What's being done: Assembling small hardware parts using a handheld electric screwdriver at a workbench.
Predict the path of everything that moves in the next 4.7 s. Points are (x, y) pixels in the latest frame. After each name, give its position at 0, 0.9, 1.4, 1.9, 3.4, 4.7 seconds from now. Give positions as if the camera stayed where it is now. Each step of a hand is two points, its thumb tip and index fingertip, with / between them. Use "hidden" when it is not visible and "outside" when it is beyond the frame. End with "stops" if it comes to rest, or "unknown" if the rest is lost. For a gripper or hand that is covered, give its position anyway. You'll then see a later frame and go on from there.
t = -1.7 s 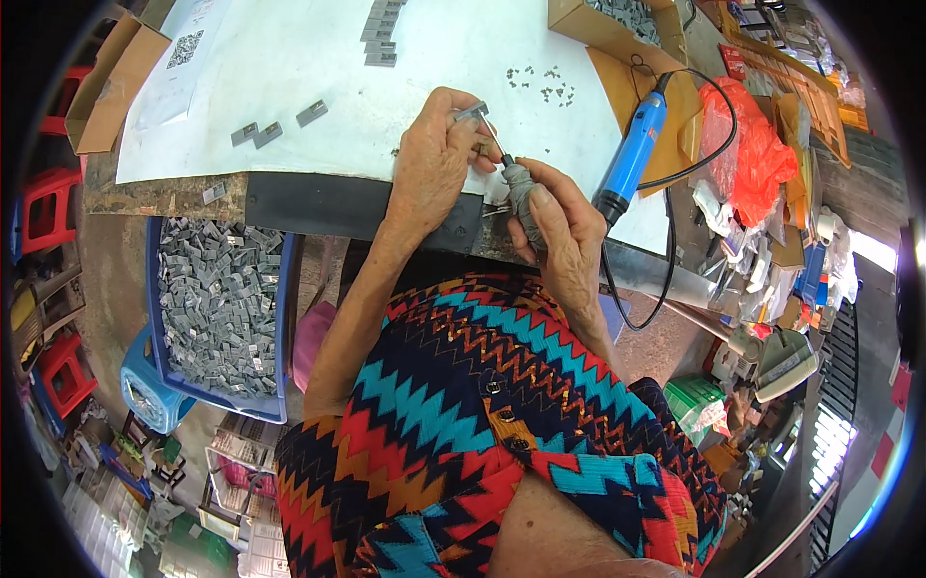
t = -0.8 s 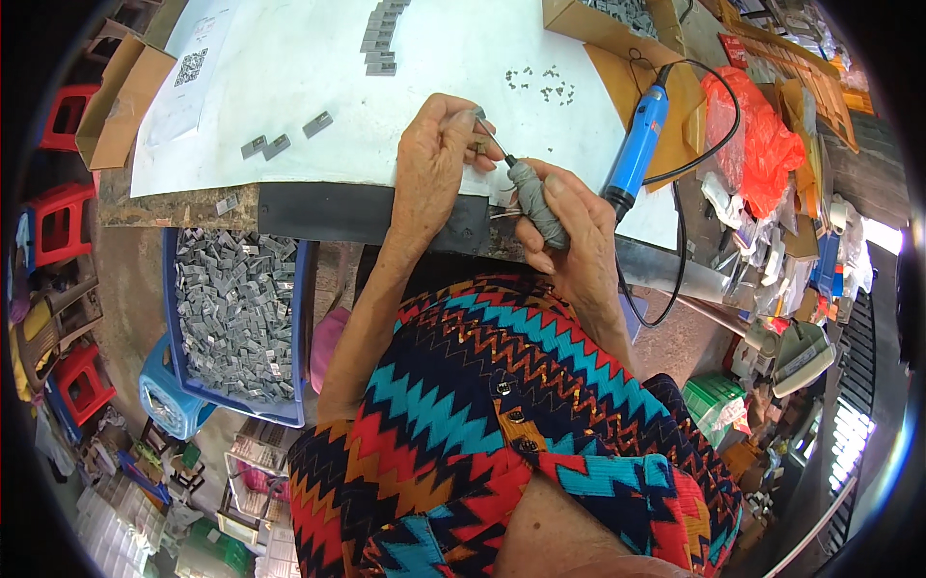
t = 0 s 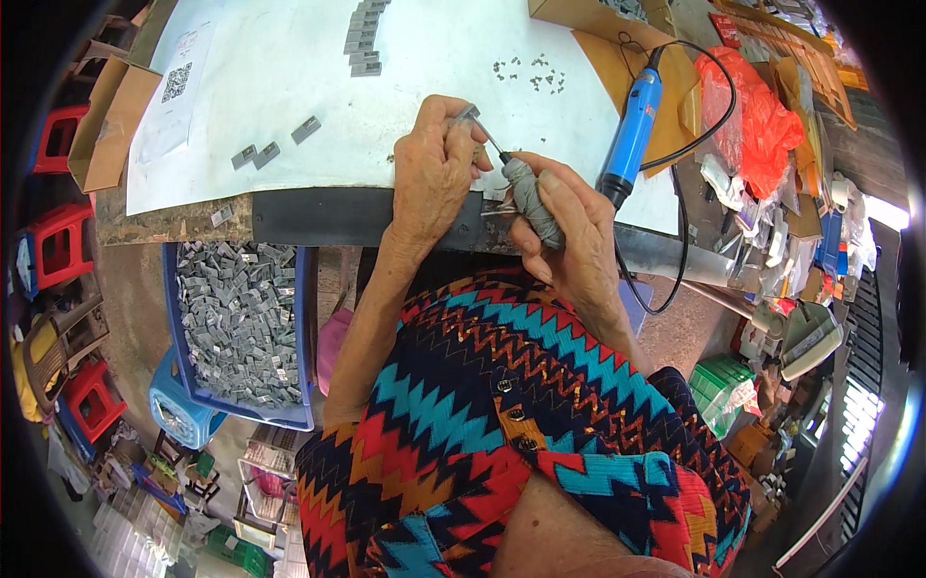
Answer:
manual screwdriver with gray wrapped handle: (524, 191) (515, 187) (543, 184) (531, 171) (541, 180) (526, 178)
left hand: (462, 123)/(474, 118) (469, 127)/(474, 118) (473, 125)/(477, 121) (469, 128)/(472, 121) (471, 136)/(473, 121) (478, 133)/(479, 122)
right hand: (551, 174)/(513, 162) (518, 197)/(515, 162) (563, 164)/(521, 165) (538, 172)/(532, 169) (528, 187)/(543, 177) (525, 187)/(524, 154)

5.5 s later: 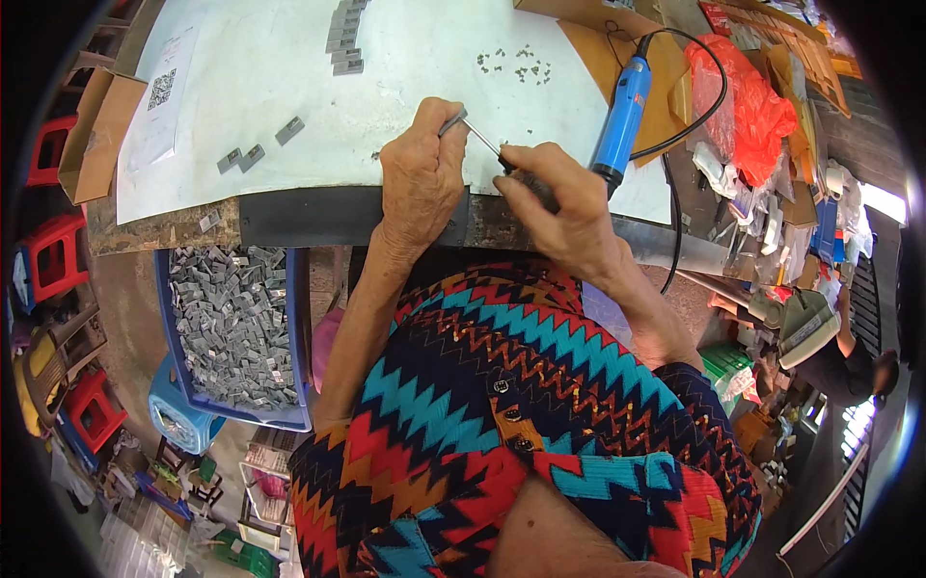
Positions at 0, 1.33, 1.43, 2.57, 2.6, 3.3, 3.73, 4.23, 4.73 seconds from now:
small gray rectangular hardware part: (453, 121) (448, 110) (444, 114) (445, 111) (445, 110) (431, 96) (431, 101) (418, 110) (417, 112)
manual screwdriver with gray wrapped handle: (521, 176) (534, 168) (528, 177) (529, 169) (530, 168) (520, 324) (469, 495) (507, 545) outside
bunch of small brass pieces: hidden hidden hidden hidden hidden (440, 127) (437, 131) (416, 137) hidden
left hand: (456, 127)/(456, 119) (453, 117)/(452, 107) (449, 120)/(448, 111) (450, 116)/(450, 117) (450, 115)/(450, 116) (413, 102)/(439, 93) (410, 103)/(443, 92) (402, 100)/(433, 99) (410, 105)/(430, 109)
right hand: (506, 186)/(507, 152) (542, 135)/(504, 137) (533, 139)/(497, 140) (523, 132)/(491, 135) (520, 132)/(487, 134) (528, 315)/(459, 287) (481, 546)/(394, 508) outside outside

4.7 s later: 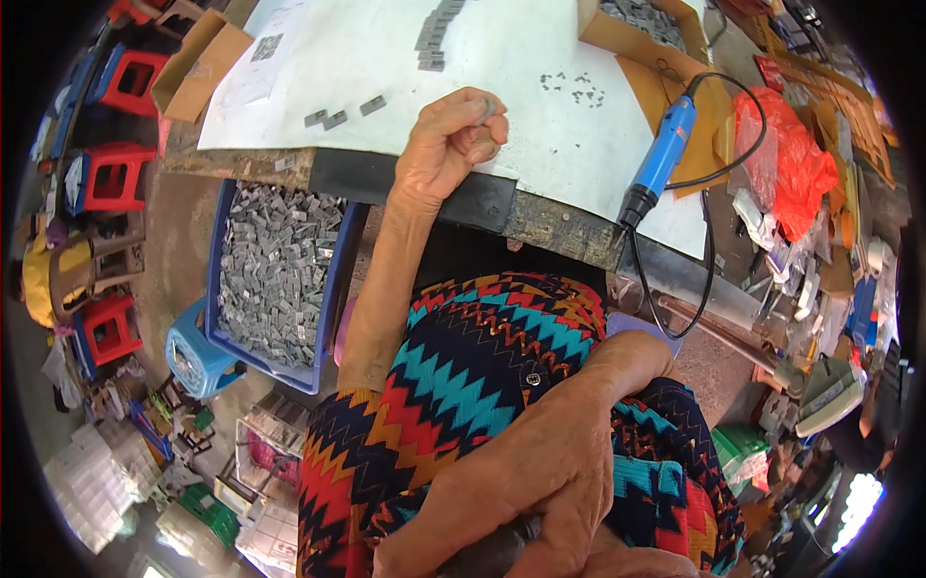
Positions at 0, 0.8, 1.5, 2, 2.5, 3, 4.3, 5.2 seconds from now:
manual screwdriver with gray wrapped handle: (492, 551) (434, 561) (485, 537) (534, 379) (713, 230) (697, 231) (695, 234) (711, 263)
left hand: (483, 101)/(499, 109) (249, 259)/(260, 261) (441, 164)/(443, 153) (488, 166)/(489, 159) (409, 117)/(410, 112) (547, 141)/(551, 134) (576, 141)/(572, 138) (578, 137)/(576, 123)
right hand: outside outside outside (573, 413)/(489, 388) (704, 247)/(715, 222) (698, 241)/(704, 218) (692, 237)/(705, 212) (665, 171)/(702, 152)

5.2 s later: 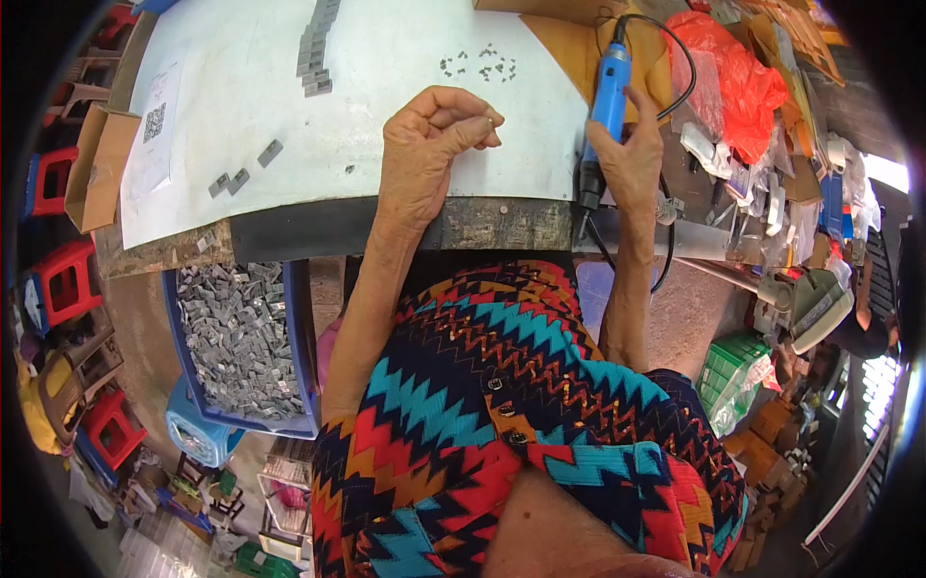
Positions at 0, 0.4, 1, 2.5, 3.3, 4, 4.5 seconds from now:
blue corded electric screwdriver: (606, 113) (706, 142) (708, 126) (689, 131) (672, 115) (670, 115) (690, 151)
tiny screw: (492, 120) (497, 127) (492, 126) (500, 136) (507, 121) (506, 128) (514, 135)
left hand: (486, 124)/(481, 108) (490, 129)/(484, 111) (486, 122)/(486, 106) (491, 131)/(497, 117) (494, 134)/(509, 129) (495, 128)/(507, 128) (498, 129)/(510, 140)
right hand: (593, 125)/(630, 93) (698, 158)/(689, 116) (718, 112)/(741, 53) (693, 102)/(695, 65) (727, 94)/(718, 81) (715, 91)/(699, 82) (731, 129)/(721, 95)

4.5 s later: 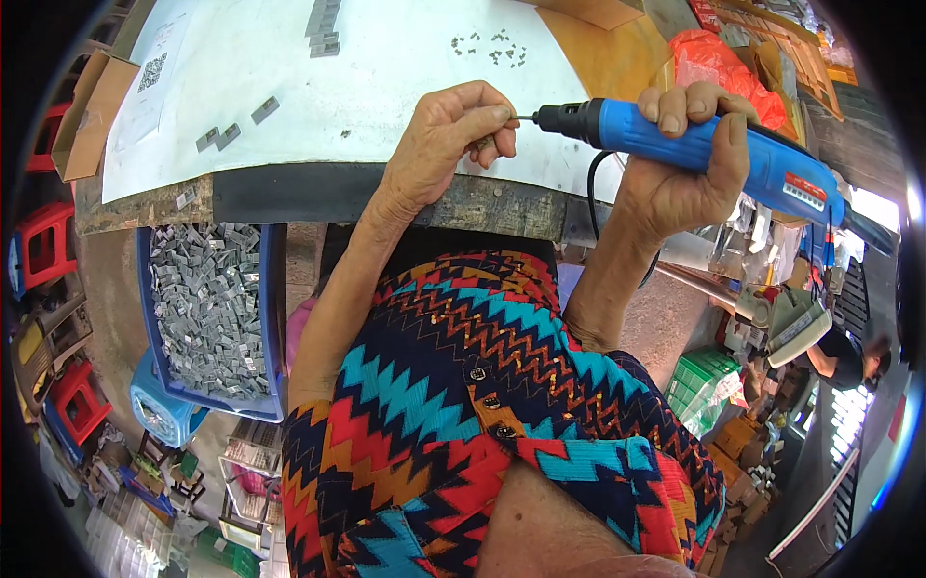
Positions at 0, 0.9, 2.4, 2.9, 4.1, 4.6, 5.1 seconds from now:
blue corded electric screwdriver: (697, 144) (704, 154) (708, 161) (702, 161) (705, 167) (703, 176) (694, 168)
left hand: (500, 110)/(510, 124) (494, 104)/(513, 119) (494, 102)/(509, 120) (497, 108)/(507, 123) (504, 112)/(496, 143) (500, 105)/(501, 137) (496, 102)/(502, 135)
right hand: (737, 130)/(730, 97) (749, 142)/(741, 107) (747, 150)/(752, 116) (734, 144)/(746, 111) (757, 155)/(777, 113) (746, 175)/(778, 128) (735, 155)/(769, 115)

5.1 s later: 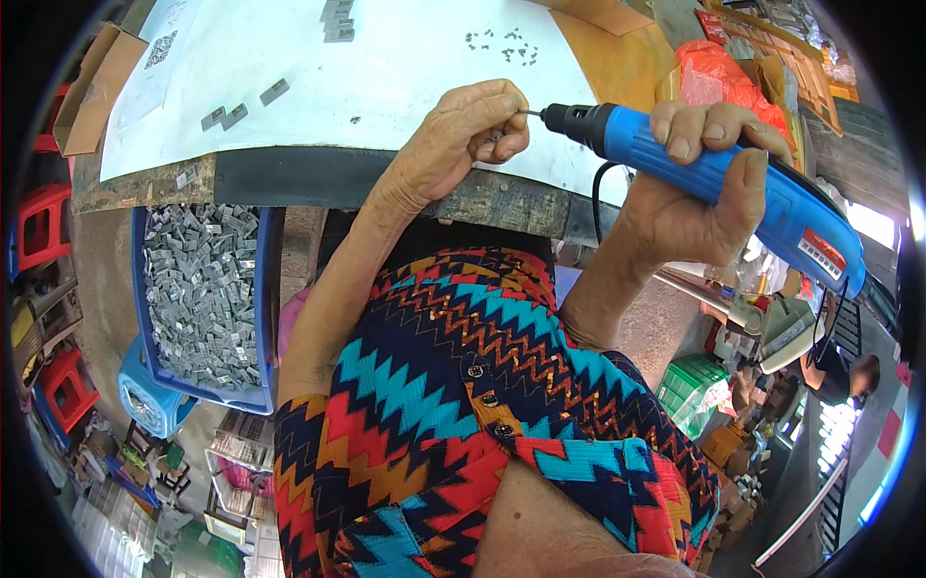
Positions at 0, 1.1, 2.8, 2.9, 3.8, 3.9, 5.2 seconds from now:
blue corded electric screwdriver: (712, 173) (722, 176) (723, 171) (720, 167) (706, 166) (706, 166) (695, 151)
left hand: (520, 95)/(522, 128) (520, 96)/(533, 111) (518, 96)/(529, 113) (520, 96)/(529, 114) (521, 105)/(513, 132) (522, 106)/(514, 133) (520, 99)/(523, 128)
right hand: (751, 164)/(784, 130) (757, 171)/(786, 137) (768, 169)/(787, 141) (771, 164)/(783, 137) (760, 159)/(776, 135) (760, 161)/(777, 136) (760, 156)/(753, 129)

